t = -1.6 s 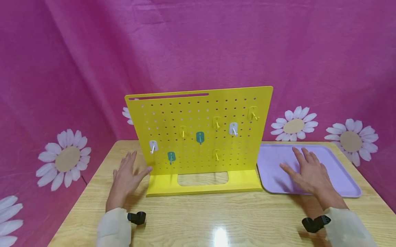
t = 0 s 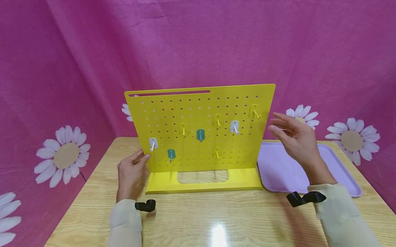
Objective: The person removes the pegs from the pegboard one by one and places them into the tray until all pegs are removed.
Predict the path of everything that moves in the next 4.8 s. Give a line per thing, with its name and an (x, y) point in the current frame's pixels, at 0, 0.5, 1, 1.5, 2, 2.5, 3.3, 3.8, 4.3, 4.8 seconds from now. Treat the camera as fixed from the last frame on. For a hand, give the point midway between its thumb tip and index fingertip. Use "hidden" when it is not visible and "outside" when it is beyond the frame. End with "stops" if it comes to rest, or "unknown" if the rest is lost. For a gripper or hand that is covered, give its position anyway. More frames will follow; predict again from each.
yellow peg: (255, 111) (255, 111) (255, 111) (256, 110) (273, 110) (282, 125) (272, 142) (267, 148) (262, 153) (262, 153)
right hand: (271, 121) (263, 117) (257, 118) (260, 116) (275, 118) (284, 130) (273, 145) (268, 150) (268, 147) (274, 141)

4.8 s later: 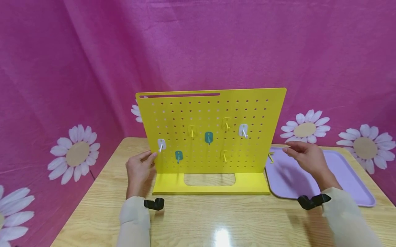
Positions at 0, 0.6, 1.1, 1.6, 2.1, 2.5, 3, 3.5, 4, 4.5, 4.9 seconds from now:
white peg: (243, 130) (243, 130) (243, 130) (243, 130) (243, 131) (244, 129) (253, 128) (277, 133) (284, 139) (282, 144) (281, 146)
right hand: (283, 145) (277, 137) (269, 136) (255, 136) (245, 137) (247, 136) (257, 136) (279, 140) (286, 144) (285, 148) (282, 149)

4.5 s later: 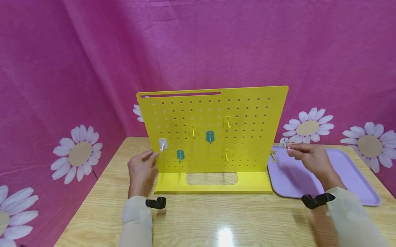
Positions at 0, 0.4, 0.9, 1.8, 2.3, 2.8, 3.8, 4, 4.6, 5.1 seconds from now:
white peg: (284, 143) (283, 145) (282, 150) stops
right hand: (287, 147) (285, 148) (281, 152) (286, 146) (279, 147) (266, 152) (238, 158) (233, 160) (228, 161) (228, 160)

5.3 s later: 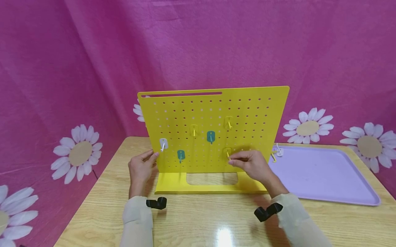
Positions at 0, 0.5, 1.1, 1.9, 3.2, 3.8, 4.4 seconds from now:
yellow peg: (228, 153) (242, 152) (268, 150) (283, 149) (285, 156) (282, 166) (282, 166)
right hand: (230, 160) (245, 159) (270, 157) (285, 154) (285, 158) (287, 150) (279, 147)

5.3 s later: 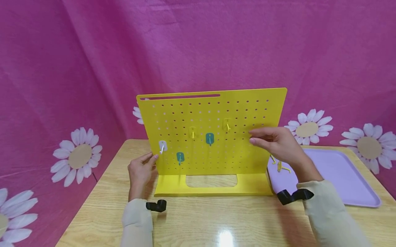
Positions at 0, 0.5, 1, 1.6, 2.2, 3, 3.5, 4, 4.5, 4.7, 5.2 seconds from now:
yellow peg: (228, 125) (228, 125) (228, 124) (230, 123) (247, 126) (279, 137) (286, 144) (287, 152) (286, 159) stops
right hand: (250, 138) (232, 131) (229, 132) (232, 130) (249, 134) (281, 146) (289, 150) (288, 154) (286, 160) (286, 158) (287, 151)

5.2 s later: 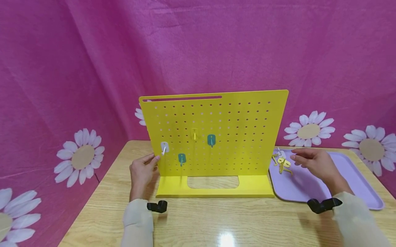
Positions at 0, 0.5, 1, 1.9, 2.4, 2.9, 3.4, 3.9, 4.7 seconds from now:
green peg: (212, 140) (212, 140) (212, 140) (212, 140) (212, 140) (211, 139) (220, 138) (244, 139) (288, 144)
right hand: (289, 153) (284, 150) (265, 149) (227, 147) (215, 146) (213, 146) (222, 146) (246, 147) (288, 151)

